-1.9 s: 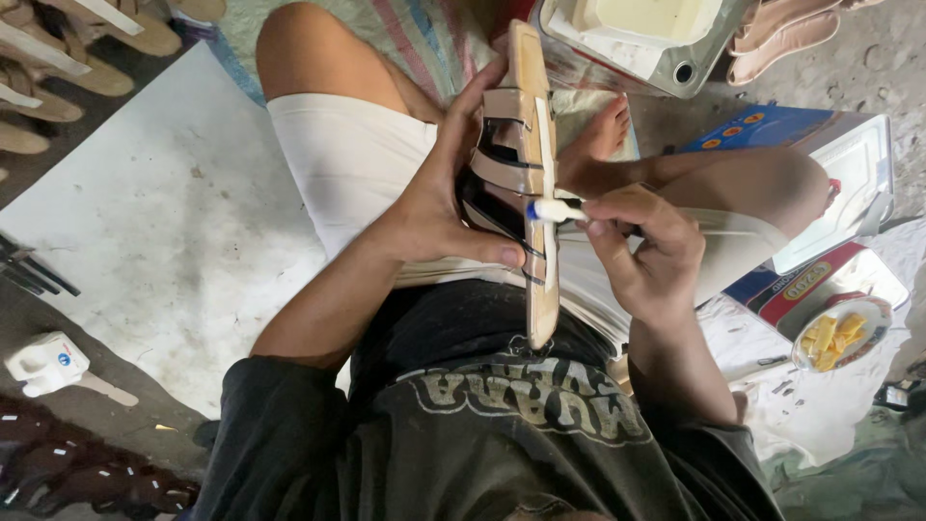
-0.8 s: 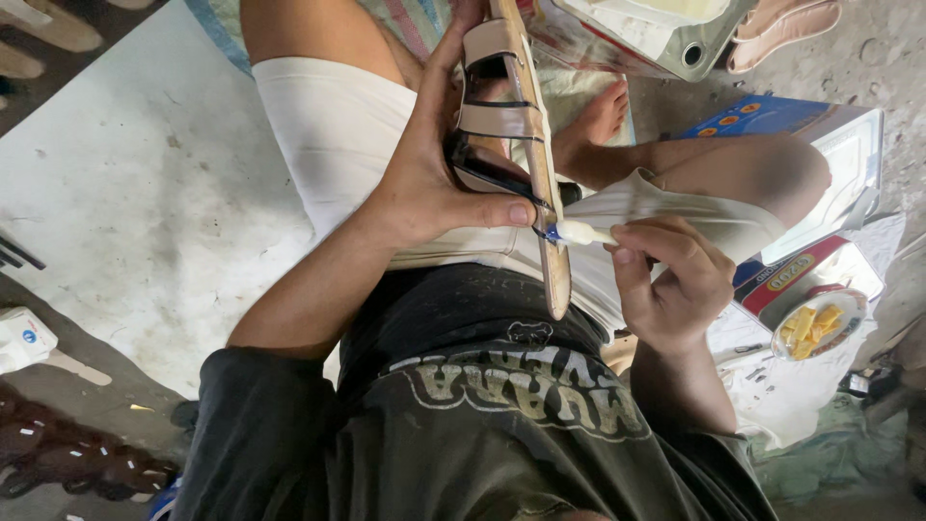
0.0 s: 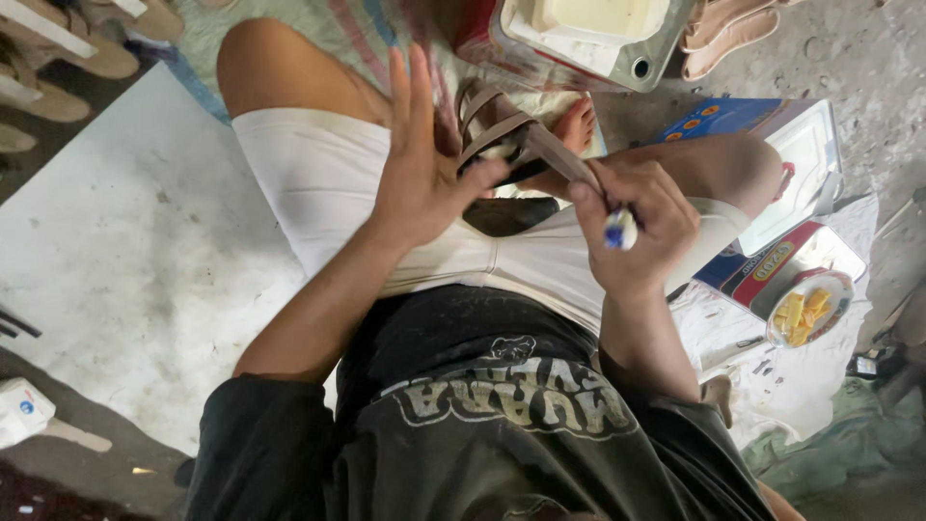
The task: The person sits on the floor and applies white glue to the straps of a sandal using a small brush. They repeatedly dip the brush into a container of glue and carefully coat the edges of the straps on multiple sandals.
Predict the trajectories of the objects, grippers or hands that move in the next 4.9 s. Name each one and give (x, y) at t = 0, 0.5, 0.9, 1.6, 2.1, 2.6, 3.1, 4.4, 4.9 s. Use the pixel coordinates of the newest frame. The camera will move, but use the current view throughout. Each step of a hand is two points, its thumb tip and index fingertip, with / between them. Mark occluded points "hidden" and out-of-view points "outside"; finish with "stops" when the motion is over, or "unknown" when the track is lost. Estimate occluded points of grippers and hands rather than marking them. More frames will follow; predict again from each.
white and blue toothbrush: (619, 229) (642, 33) (641, 46) (532, 207) (545, 211) (562, 197) (585, 124) (551, 202) (572, 160)
beige strappy sandal: (532, 145) (489, 123) (477, 135) (488, 127) (503, 146) (520, 178) (502, 205) (490, 197) (491, 222)
left hand: (513, 162)/(409, 45) (510, 163)/(472, 72) (483, 164)/(464, 128) (493, 185)/(486, 181) (504, 182)/(489, 142) (525, 225)/(520, 128) (499, 198)/(521, 108) (491, 169)/(502, 87) (491, 186)/(511, 120)
right hand: (577, 184)/(597, 181) (656, 56)/(658, 28) (669, 66)/(655, 54) (536, 214)/(537, 204) (550, 213)/(554, 206) (568, 198)/(572, 189) (594, 133)/(601, 122) (561, 193)/(563, 195) (585, 158)/(586, 152)

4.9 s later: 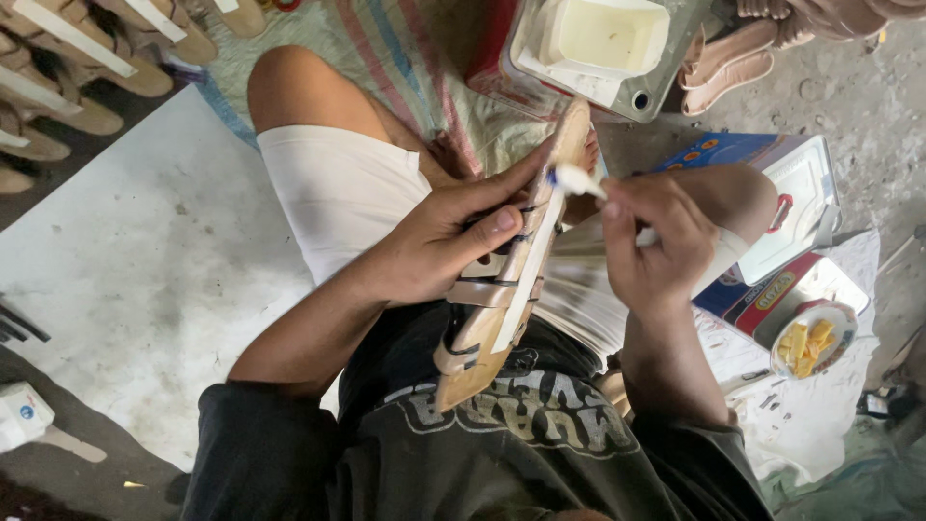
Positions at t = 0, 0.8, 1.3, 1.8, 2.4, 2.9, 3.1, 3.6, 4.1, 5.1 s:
white and blue toothbrush: (602, 195) (649, 57) (573, 225) (565, 236) (566, 275) (563, 265) (566, 281) (565, 283) (566, 291) (492, 275)
beige strappy sandal: (514, 260) (474, 204) (502, 209) (511, 213) (499, 194) (507, 203) (506, 207) (507, 207) (501, 203) (431, 251)
left hand: (516, 221)/(538, 150) (430, 166)/(496, 168) (490, 259)/(472, 126) (505, 276)/(479, 135) (503, 259)/(454, 118) (506, 261)/(467, 121) (506, 262)/(465, 126) (503, 261)/(466, 122) (496, 251)/(454, 119) (450, 203)/(502, 179)
right hand: (615, 194)/(618, 187) (659, 65)/(651, 53) (582, 228)/(577, 215) (573, 236)/(574, 229) (568, 269)/(572, 267) (569, 262)/(573, 257) (568, 274)/(573, 270) (575, 277)/(576, 272) (575, 281)/(577, 282) (507, 276)/(514, 237)

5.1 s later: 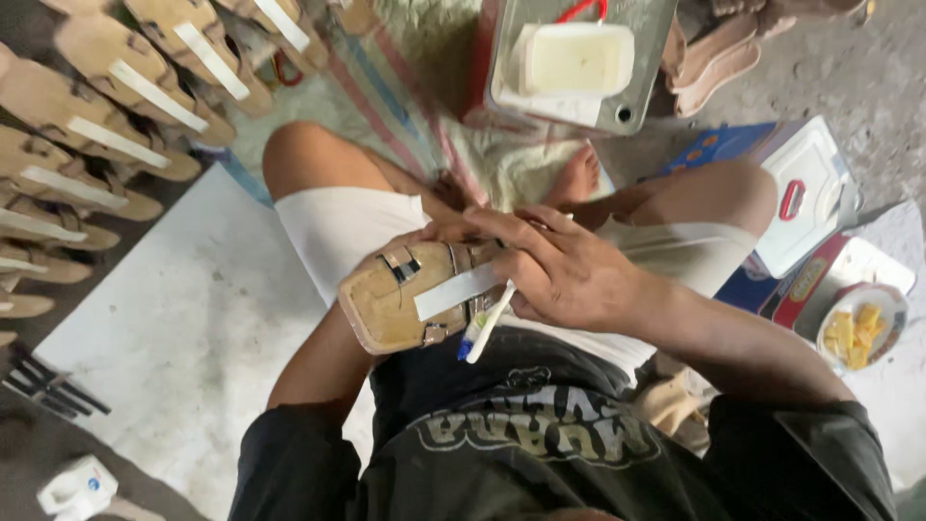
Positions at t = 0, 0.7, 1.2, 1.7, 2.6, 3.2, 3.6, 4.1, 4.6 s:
white and blue toothbrush: (499, 305) hidden hidden hidden (521, 193) (582, 194) (567, 215) (637, 72) (655, 118)
beige strappy sandal: (441, 289) (423, 20) outside outside outside outside hidden hidden hidden
beige strappy sandal: hidden hidden hidden hidden hidden (495, 153) (498, 216) (488, 197) (488, 176)
left hand: (449, 241)/(499, 211) (467, 99)/(475, 73) (463, 106)/(472, 87) (410, 60)/(410, 51) outside (530, 258)/(553, 283) (482, 193)/(477, 133) (507, 220)/(462, 147) (512, 217)/(471, 160)

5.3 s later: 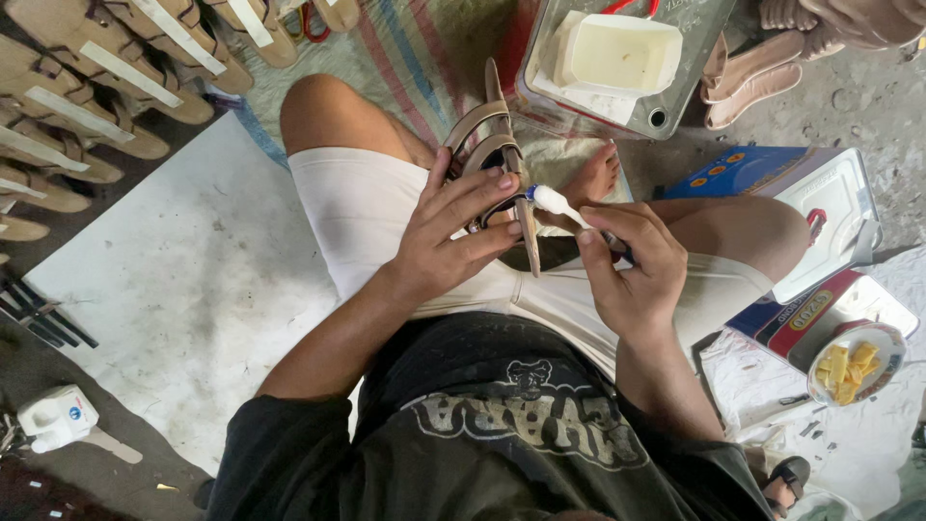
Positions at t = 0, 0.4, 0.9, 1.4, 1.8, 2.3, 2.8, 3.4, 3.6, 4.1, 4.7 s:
white and blue toothbrush: (582, 220) (574, 250) (579, 226) (583, 232) (588, 237) (588, 253) (589, 182) (665, 77) (668, 126) (573, 222) (588, 229)
beige strappy sandal: (506, 166) (514, 167) (533, 216) (537, 229) (538, 226) (536, 256) (524, 243) (504, 262) (501, 252) (528, 267) (526, 266)
left hand: (521, 240)/(519, 229) (525, 248)/(512, 226) (530, 277)/(531, 217) (535, 300)/(532, 197) (535, 296)/(525, 174) (528, 291)/(530, 156) (487, 194)/(518, 129) (474, 174)/(532, 207) (463, 162)/(514, 169) (508, 206)/(518, 152) (509, 217)/(517, 161)
right hand: (585, 228)/(591, 215) (575, 252)/(585, 240) (579, 233)/(588, 219) (581, 236)/(593, 222) (588, 241)/(598, 228) (588, 248)/(596, 242) (595, 194)/(597, 181) (669, 73)/(668, 61) (671, 125)/(673, 110) (575, 223)/(583, 213) (588, 231)/(592, 222)

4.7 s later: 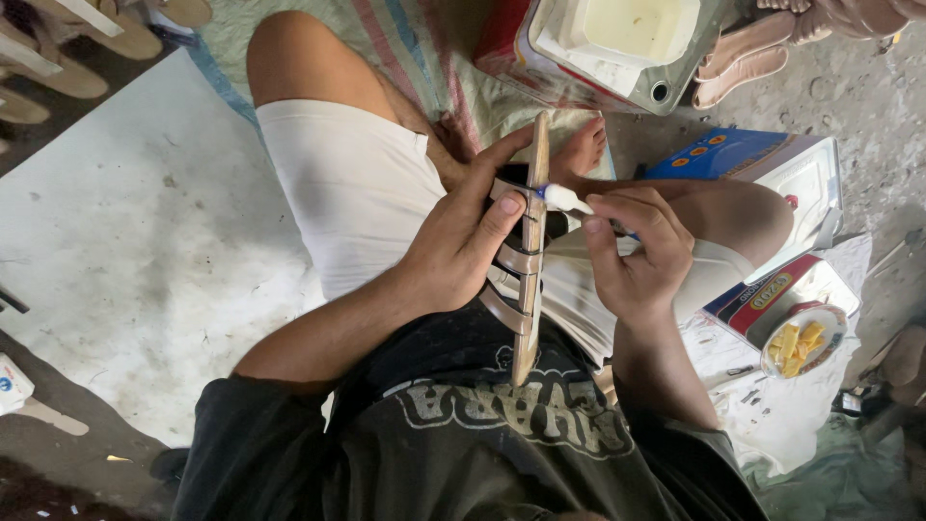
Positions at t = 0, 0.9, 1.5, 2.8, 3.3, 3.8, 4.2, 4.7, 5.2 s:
white and blue toothbrush: (590, 211) (581, 256) (553, 247) (564, 227) (575, 243) (617, 270) (624, 216) (663, 70) (647, 129)
beige strappy sandal: (527, 249) (524, 235) (482, 207) (512, 215) (513, 223) (503, 195) (531, 99) (476, 132) (479, 122)
left hand: (514, 195)/(522, 132) (512, 223)/(516, 139) (429, 121)/(468, 95) (502, 214)/(472, 116) (508, 226)/(481, 123) (483, 195)/(446, 88) (462, 165)/(488, 147) (467, 159)/(501, 157) (458, 161)/(495, 154)
right hand: (590, 213)/(596, 204) (586, 253)/(595, 243) (571, 236)/(574, 230) (564, 230)/(573, 220) (585, 237)/(590, 228) (581, 284)/(582, 249) (557, 240)/(550, 212) (673, 72)/(670, 56) (661, 133)/(655, 120)

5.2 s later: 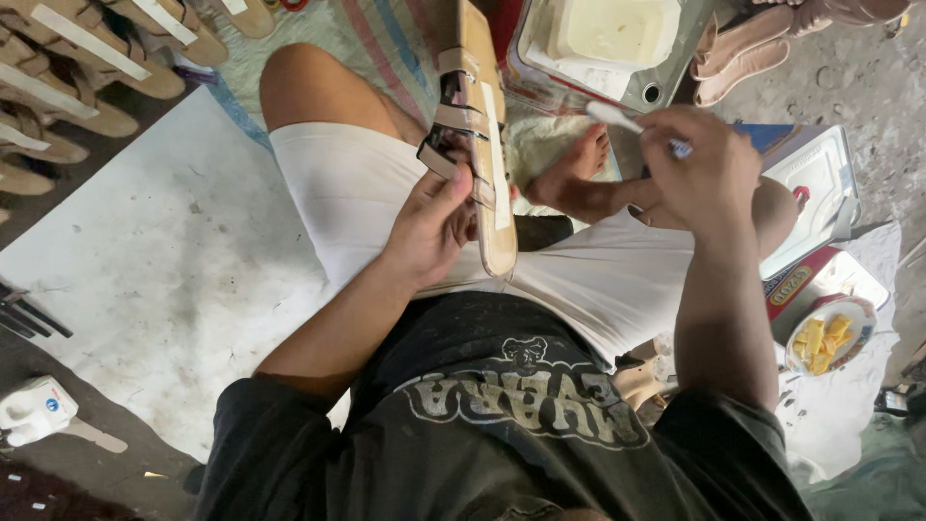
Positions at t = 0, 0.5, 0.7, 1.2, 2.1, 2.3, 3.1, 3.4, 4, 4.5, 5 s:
white and blue toothbrush: (639, 129) (571, 196) (566, 213) (576, 206) (582, 228) (575, 235) (570, 312) (683, 211) (652, 46) (597, 166) (553, 221)
beige strappy sandal: (477, 133) (514, 150) (505, 145) (514, 152) (516, 155) (511, 148) (496, 144) (568, 149) (514, 159) (499, 134) (510, 143)
left hand: (459, 170)/(495, 162) (500, 213)/(524, 210) (496, 207)/(516, 211) (505, 214)/(521, 211) (510, 217)/(519, 213) (506, 205)/(519, 208) (482, 173)/(505, 163) (547, 226)/(549, 179) (526, 198)/(498, 139) (497, 201)/(475, 196) (505, 208)/(503, 202)
right hand: (653, 132)/(646, 121) (582, 197)/(587, 189) (576, 209)/(580, 204) (586, 206)/(591, 200) (592, 226)/(596, 219) (583, 231)/(588, 226) (544, 261)/(579, 249) (622, 187)/(643, 180) (657, 55)/(653, 33) (608, 179)/(607, 163) (561, 225)/(561, 212)

